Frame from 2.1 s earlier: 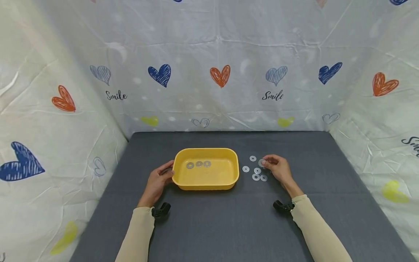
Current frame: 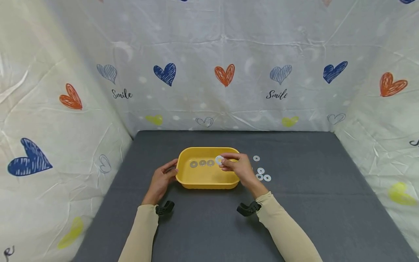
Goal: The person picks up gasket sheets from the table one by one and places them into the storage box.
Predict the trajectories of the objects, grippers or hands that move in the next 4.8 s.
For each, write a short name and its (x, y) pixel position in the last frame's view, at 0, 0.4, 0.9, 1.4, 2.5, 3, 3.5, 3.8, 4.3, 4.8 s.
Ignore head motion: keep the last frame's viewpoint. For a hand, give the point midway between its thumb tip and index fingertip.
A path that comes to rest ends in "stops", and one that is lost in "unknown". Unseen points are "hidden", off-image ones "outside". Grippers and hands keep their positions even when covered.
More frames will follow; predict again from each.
round silver gasket washer: (219, 160) (210, 159) (199, 163) (194, 166) (193, 172) stops
right hand: (209, 157) (200, 156) (189, 159) (184, 162) (186, 166) (193, 158) (204, 156) (214, 154) (233, 155) (245, 162)

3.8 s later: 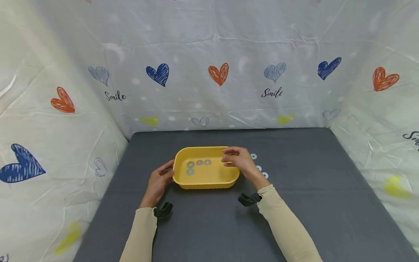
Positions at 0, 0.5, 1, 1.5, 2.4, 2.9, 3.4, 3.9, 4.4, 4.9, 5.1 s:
round silver gasket washer: (265, 175) (265, 175) (265, 175) (265, 175) (264, 175) (264, 175) (265, 176) (269, 175) (269, 175) (262, 170) (257, 170)
right hand: (210, 154) (229, 155) (242, 161) (250, 167) (251, 173) (251, 173) (252, 174) (257, 172) (257, 173) (250, 168) (245, 168)

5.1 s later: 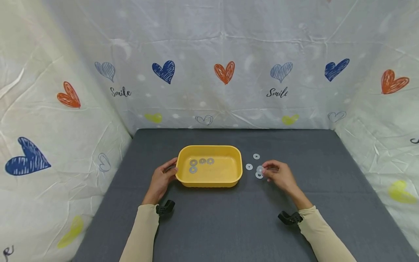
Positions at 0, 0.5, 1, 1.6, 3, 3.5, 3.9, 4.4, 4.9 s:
round silver gasket washer: (261, 170) (250, 164) (240, 158) (225, 155) (204, 165) (203, 167) stops
right hand: (248, 168) (238, 162) (228, 155) (213, 153) (193, 162) (193, 164) (193, 163) (198, 153) (211, 153)

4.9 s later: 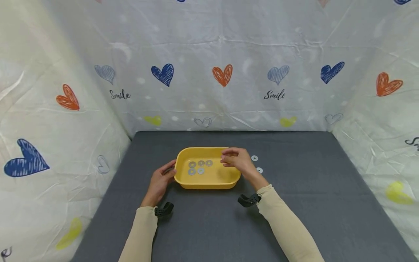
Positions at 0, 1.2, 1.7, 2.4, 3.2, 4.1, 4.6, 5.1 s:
round silver gasket washer: (259, 170) (259, 170) (259, 170) (259, 170) (261, 169) (258, 167) (250, 164) (240, 160)
right hand: (209, 155) (244, 160) (247, 161) (245, 167) (248, 166) (245, 164) (237, 161) (228, 157)

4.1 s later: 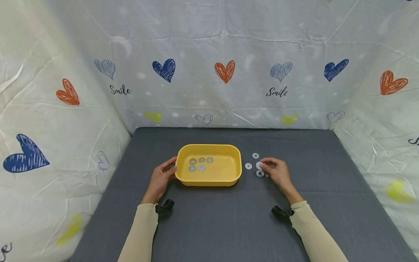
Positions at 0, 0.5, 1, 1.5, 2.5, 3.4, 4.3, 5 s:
round silver gasket washer: (259, 165) (251, 162) (241, 158) (230, 158) (213, 158) (210, 167) stops
right hand: (246, 162) (238, 159) (229, 155) (219, 155) (202, 155) (199, 163) (202, 152) (230, 158)

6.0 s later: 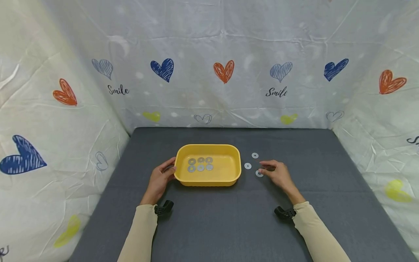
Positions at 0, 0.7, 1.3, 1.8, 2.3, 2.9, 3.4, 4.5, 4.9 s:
round silver gasket washer: (259, 173) (259, 174) (261, 174) (262, 173) (252, 171) (240, 163) (228, 160) (202, 165) (197, 170)
right hand: (246, 165) (246, 170) (247, 171) (249, 169) (238, 167) (228, 160) (217, 157) (192, 161) (187, 166)

